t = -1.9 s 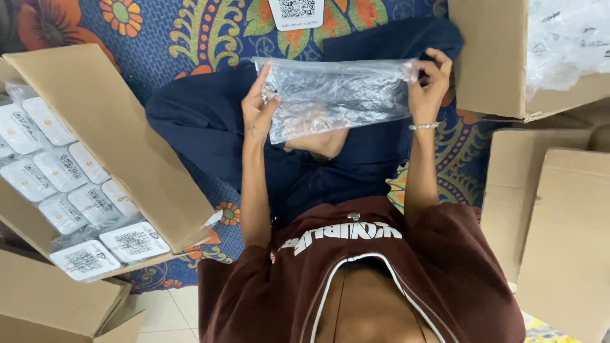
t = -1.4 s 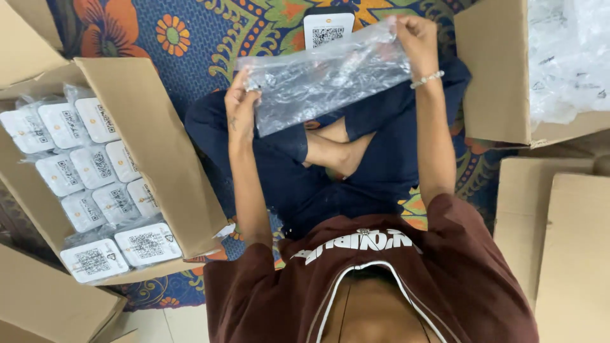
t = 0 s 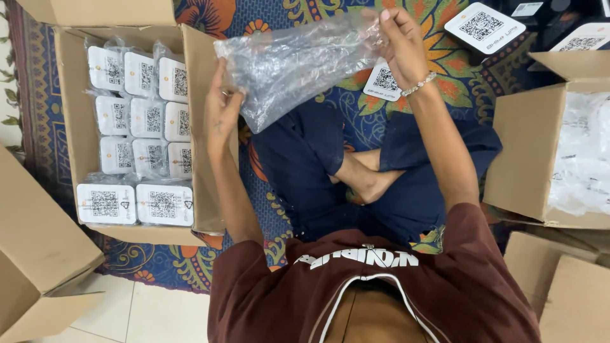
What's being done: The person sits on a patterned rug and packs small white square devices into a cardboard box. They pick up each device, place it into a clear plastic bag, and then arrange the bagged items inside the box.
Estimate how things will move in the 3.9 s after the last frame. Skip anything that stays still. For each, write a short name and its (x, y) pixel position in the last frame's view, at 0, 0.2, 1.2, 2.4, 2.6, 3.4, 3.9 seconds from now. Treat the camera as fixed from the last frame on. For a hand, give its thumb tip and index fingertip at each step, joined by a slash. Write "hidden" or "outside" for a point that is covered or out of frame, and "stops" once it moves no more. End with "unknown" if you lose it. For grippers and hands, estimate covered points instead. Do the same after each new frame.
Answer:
clear plastic bag: (300, 67) (297, 50) (280, 79) (265, 73) (251, 62) (243, 74) (256, 81)
white and black QR code device: (386, 79) (386, 79) (386, 79) (386, 79) (386, 79) (375, 73) (389, 83)
left hand: (237, 93)/(215, 64) (250, 75)/(229, 48) (360, 24)/(367, 0) (322, 43)/(320, 47) (325, 40)/(324, 39) (314, 45)/(311, 44) (316, 63)/(317, 42)
right hand: (386, 13)/(379, 23) (376, 21)/(370, 28) (364, 33)/(360, 25) unknown

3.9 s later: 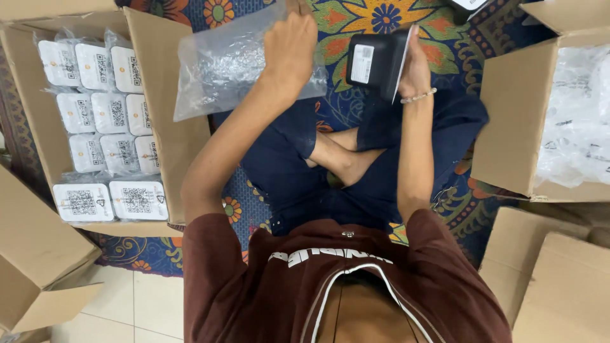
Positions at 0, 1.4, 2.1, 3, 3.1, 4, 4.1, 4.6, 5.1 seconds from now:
clear plastic bag: (234, 65) (276, 58) (329, 67) (343, 49) (341, 48) (355, 51) (360, 60) (371, 69) (364, 73)
white and black QR code device: (381, 64) (305, 75) (311, 61) (324, 45) (322, 46) (349, 72) (359, 79) (372, 79) (363, 70)
left hand: (299, 40)/(298, 15) (344, 100)/(367, 60) (371, 118)/(395, 94) (363, 94)/(367, 81) (354, 91)/(358, 77) (313, 55)/(306, 33) (319, 65)/(309, 47) (343, 71)/(334, 72) (335, 81)/(364, 47)
right hand: (419, 28)/(396, 34) (352, 91)/(350, 79) (347, 97)/(346, 78) (354, 66)/(356, 49) (370, 62)/(369, 42) (397, 58)/(409, 40) (395, 70)/(406, 46) (397, 65)/(420, 55) (390, 81)/(379, 66)

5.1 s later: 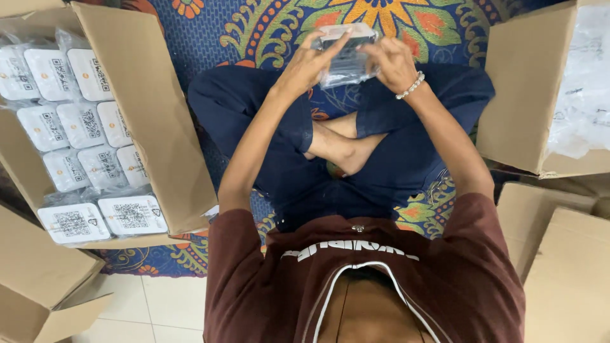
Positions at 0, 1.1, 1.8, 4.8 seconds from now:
clear plastic bag: (347, 57) (335, 71) (345, 82) hidden
white and black QR code device: (347, 52) (340, 81) (345, 83) hidden
left hand: (319, 67)/(346, 30) (336, 96)/(345, 73) (348, 70)/(343, 42) unknown
right hand: (374, 64)/(362, 49) (348, 73)/(347, 50) (362, 74)/(372, 66) (199, 155)/(201, 153)

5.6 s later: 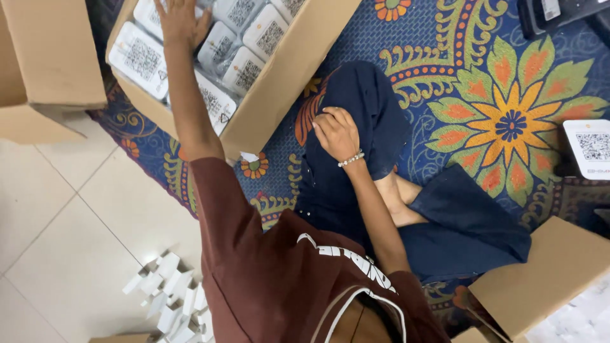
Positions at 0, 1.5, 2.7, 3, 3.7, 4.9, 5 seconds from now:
white and black QR code device: (551, 13) outside (503, 104) (531, 103) stops
right hand: (314, 124)/(316, 122) (428, 133)/(479, 121) (429, 129)/(470, 122) (440, 123)/(479, 117) unknown

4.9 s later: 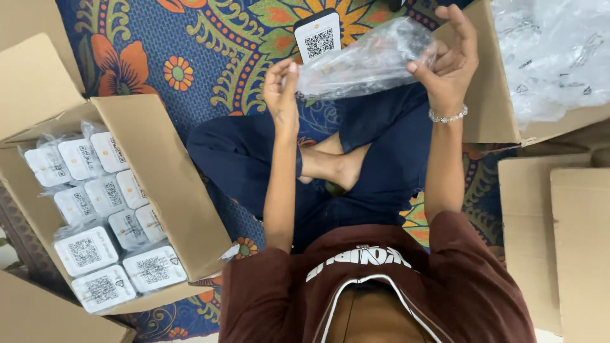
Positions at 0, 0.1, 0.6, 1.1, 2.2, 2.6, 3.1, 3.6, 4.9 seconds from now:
clear plastic bag: (367, 65) (367, 62) (357, 119) (369, 150) (347, 140) (346, 144) (337, 124) (346, 112) (371, 118)
left hand: (299, 70)/(293, 59) (289, 74)/(285, 64) (336, 93)/(321, 79) (337, 117)/(319, 94) (343, 101)/(300, 56) (339, 100)/(314, 65) (323, 100)/(299, 68) (317, 106)/(309, 89) (319, 94)/(319, 102)
right hand: (407, 67)/(451, 10) (416, 62)/(458, 15) (388, 72)/(388, 61) (381, 82)/(385, 76) (389, 75)/(393, 72) (367, 85)/(365, 77) (379, 82)/(384, 79) (410, 67)/(409, 67) (423, 55)/(429, 53)

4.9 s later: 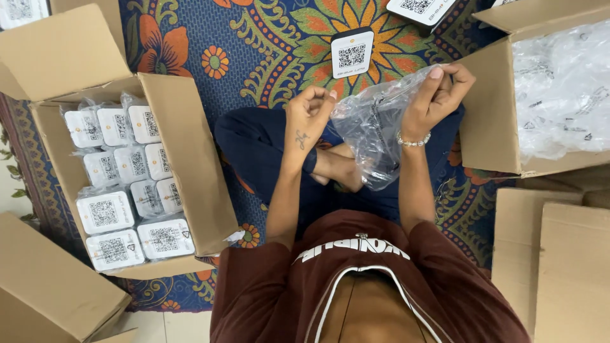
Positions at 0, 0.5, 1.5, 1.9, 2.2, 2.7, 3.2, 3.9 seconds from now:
clear plastic bag: (379, 124) (357, 117) (345, 142) (360, 113) (353, 103) (342, 143) (345, 99) (304, 116)
left hand: (333, 93)/(332, 102) (300, 82)/(303, 86) (291, 112)/(285, 110) (323, 127)/(319, 131) (299, 103)/(295, 101) (379, 76)/(371, 68) (311, 20)/(315, 25) (310, 29)/(308, 38)
right hand: (438, 71)/(444, 69) (421, 73)/(428, 66) (398, 89)/(399, 89) (408, 72)/(405, 76) (413, 72)/(412, 72) (388, 72)/(391, 71) (374, 144)/(393, 91) (336, 176)/(363, 123)

